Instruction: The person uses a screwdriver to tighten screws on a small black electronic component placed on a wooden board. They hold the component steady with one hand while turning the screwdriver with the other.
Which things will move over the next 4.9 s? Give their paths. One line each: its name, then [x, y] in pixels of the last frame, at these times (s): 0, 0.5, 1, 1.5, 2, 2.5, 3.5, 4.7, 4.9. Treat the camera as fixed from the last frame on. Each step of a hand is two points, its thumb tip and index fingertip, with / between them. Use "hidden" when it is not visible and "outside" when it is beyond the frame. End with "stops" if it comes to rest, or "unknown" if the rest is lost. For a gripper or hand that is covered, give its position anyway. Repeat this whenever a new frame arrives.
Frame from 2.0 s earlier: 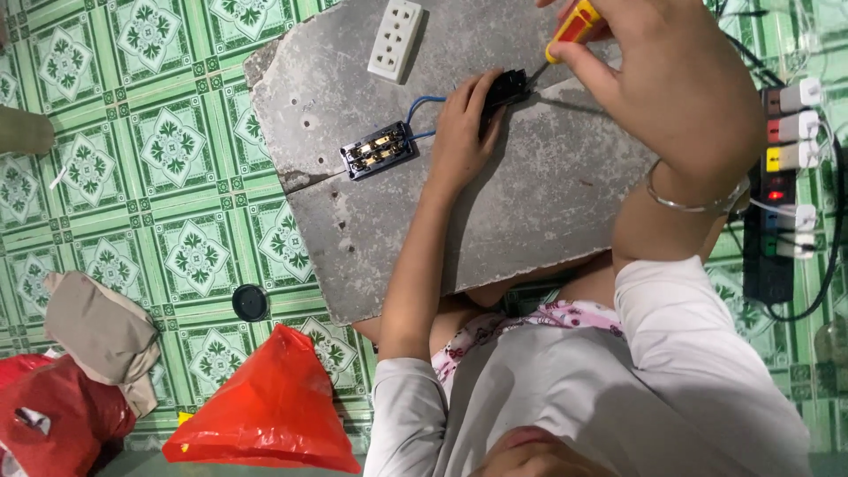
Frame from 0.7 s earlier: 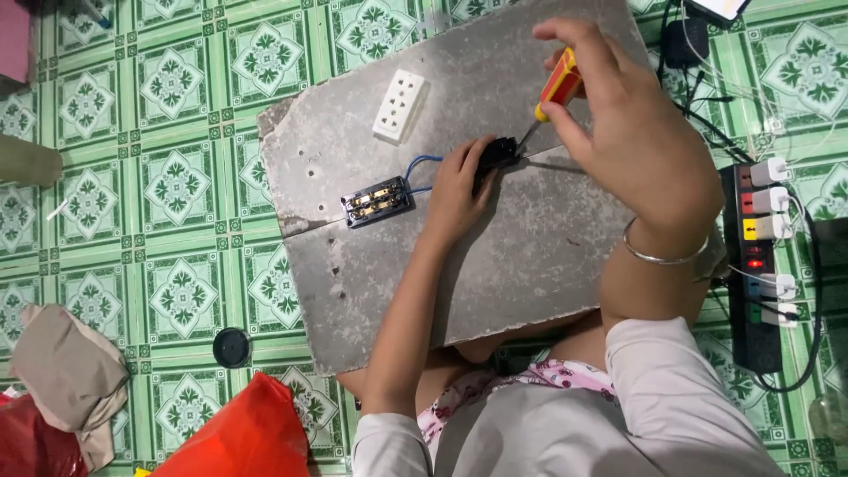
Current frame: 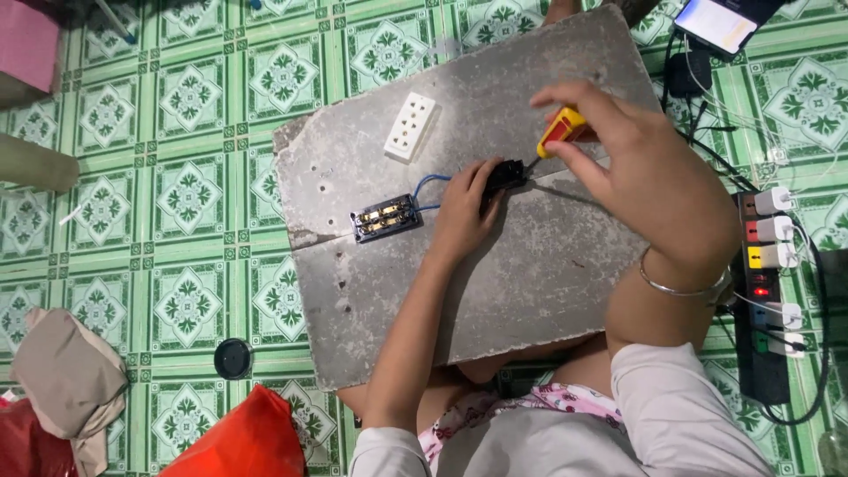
yellow and red screwdriver: [551, 138] [548, 125] [530, 135] [532, 136] [541, 129] [544, 114] stops
right hand: [553, 156]/[538, 98] [540, 139]/[537, 53] [536, 156]/[514, 77] [536, 141]/[506, 77] [532, 138]/[525, 73] [527, 113]/[524, 59] [543, 119]/[552, 50] [543, 114]/[553, 45] [542, 118]/[539, 44]

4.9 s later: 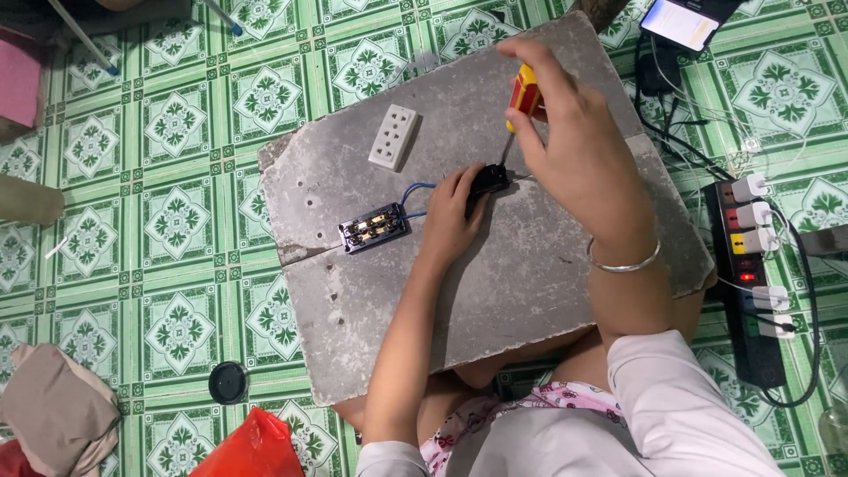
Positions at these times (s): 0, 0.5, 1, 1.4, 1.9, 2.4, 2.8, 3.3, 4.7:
yellow and red screwdriver: [518, 107] [506, 117] [517, 108] [522, 97] [512, 100] [515, 98] [513, 105] [516, 103] [490, 133]
right hand: [513, 116]/[502, 44] [506, 134]/[488, 61] [517, 121]/[510, 44] [521, 104]/[530, 44] [510, 108]/[510, 46] [510, 104]/[518, 44] [513, 105]/[507, 34] [504, 94]/[494, 32] [507, 148]/[458, 74]

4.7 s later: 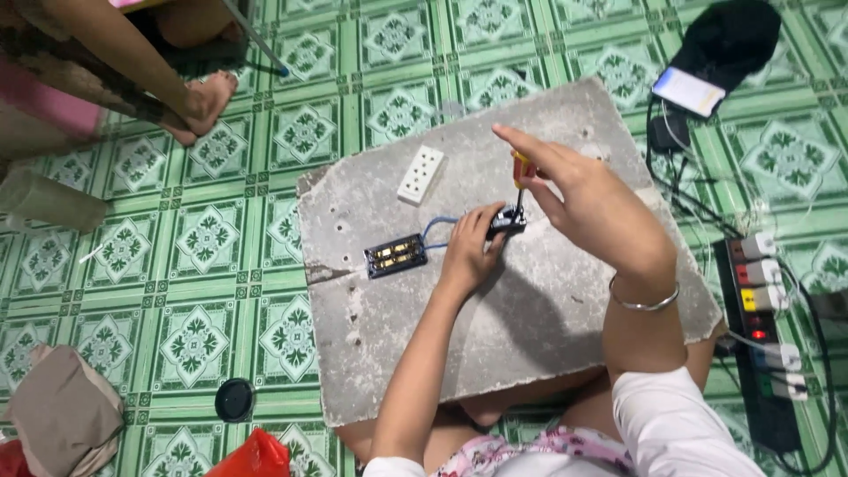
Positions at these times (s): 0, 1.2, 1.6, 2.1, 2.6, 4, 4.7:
yellow and red screwdriver: [521, 176] [527, 157] [536, 152] [529, 179] [526, 179] [533, 177] [537, 177]
right hand: [534, 190]/[497, 125] [527, 162]/[514, 100] [540, 149]/[528, 84] [532, 190]/[510, 141] [526, 187]/[512, 138] [534, 188]/[524, 144] [546, 186]/[532, 119]

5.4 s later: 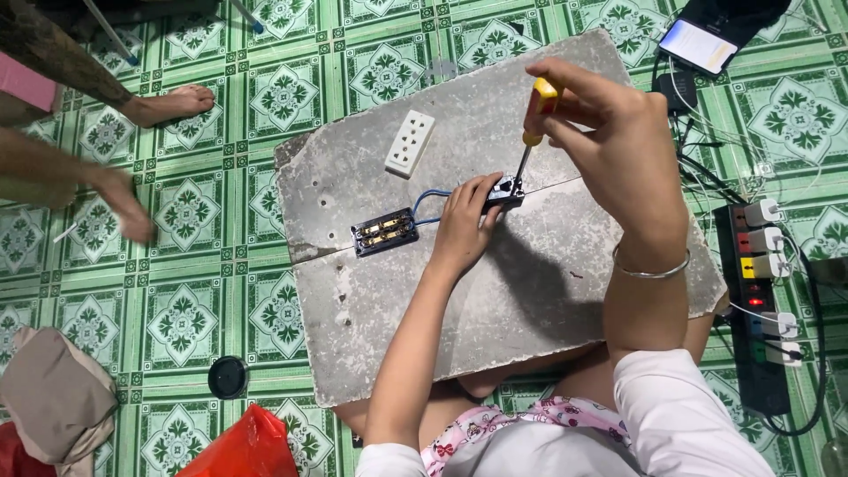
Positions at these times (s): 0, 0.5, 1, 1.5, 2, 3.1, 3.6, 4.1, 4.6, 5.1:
yellow and red screwdriver: [535, 127] [530, 144] [533, 146] [532, 144] [545, 141] [534, 150] [559, 137] [543, 134] [557, 128] [559, 120]
left hand: [499, 211]/[499, 174] [499, 210]/[497, 174] [497, 210]/[498, 174] [499, 210]/[499, 174] [499, 211]/[497, 175] [508, 210]/[509, 170] [545, 260]/[509, 171] [521, 214]/[487, 162] [498, 206]/[488, 166] [499, 209]/[493, 173]
right hand: [540, 120]/[529, 66] [534, 162]/[521, 97] [538, 158]/[516, 108] [534, 164]/[519, 110] [540, 151]/[546, 107] [531, 167]/[521, 111] [573, 129]/[576, 60] [559, 139]/[539, 68] [577, 135]/[562, 65] [580, 113]/[562, 48]

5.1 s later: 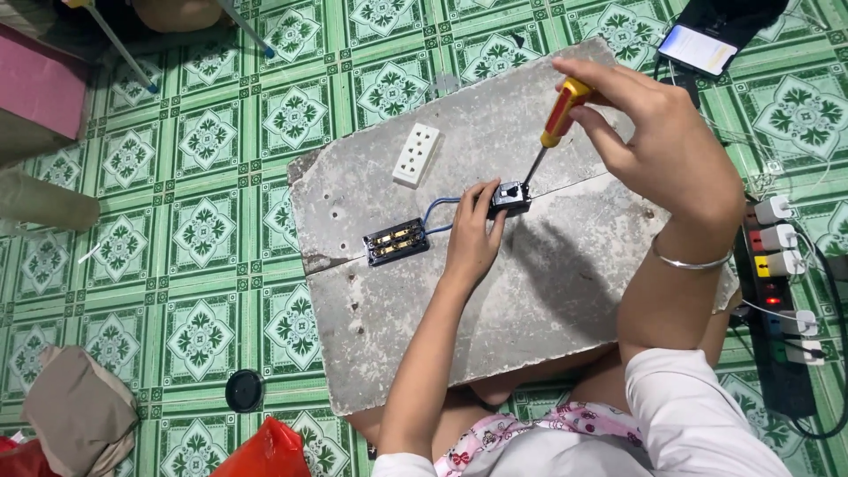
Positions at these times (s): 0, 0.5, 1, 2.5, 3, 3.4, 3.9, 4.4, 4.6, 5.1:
yellow and red screwdriver: [556, 126] [554, 136] [542, 145] [526, 151] [525, 151] [524, 152] [521, 154] [521, 150] [525, 147] [540, 135]
right hand: [577, 118]/[555, 57] [578, 135]/[554, 76] [560, 150]/[536, 88] [534, 169]/[511, 96] [532, 170]/[507, 97] [534, 168]/[504, 100] [530, 170]/[502, 102] [531, 162]/[500, 98] [532, 151]/[510, 87] [558, 125]/[544, 76]

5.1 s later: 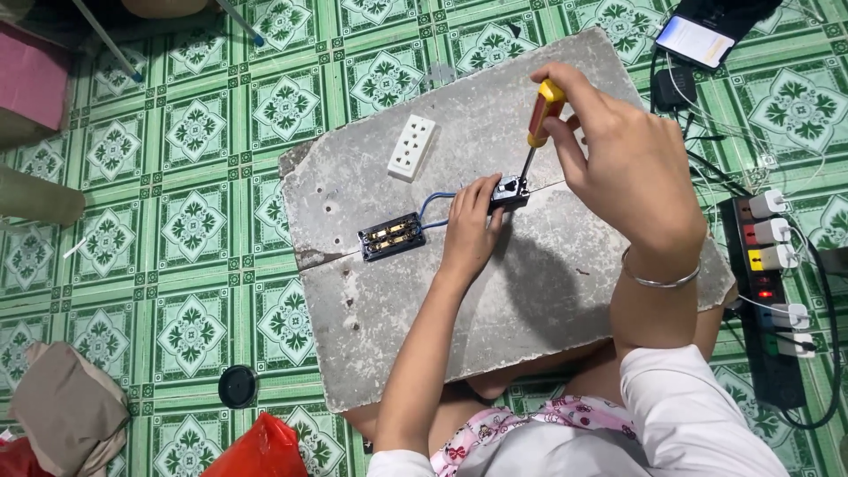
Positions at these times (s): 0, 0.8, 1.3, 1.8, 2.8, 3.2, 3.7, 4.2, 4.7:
yellow and red screwdriver: [539, 127] [534, 133] [530, 135] [530, 135] [533, 137] [547, 133] [542, 136] [540, 142] [531, 143]
left hand: [500, 212]/[497, 175] [505, 218]/[500, 176] [540, 271]/[497, 172] [507, 209]/[494, 174] stops
right hand: [557, 118]/[544, 67] [547, 128]/[534, 65] [541, 133]/[523, 65] [540, 135]/[522, 79] [541, 134]/[531, 82] [565, 127]/[561, 76] [550, 142]/[551, 68] [552, 145]/[544, 77] [534, 160]/[532, 76]

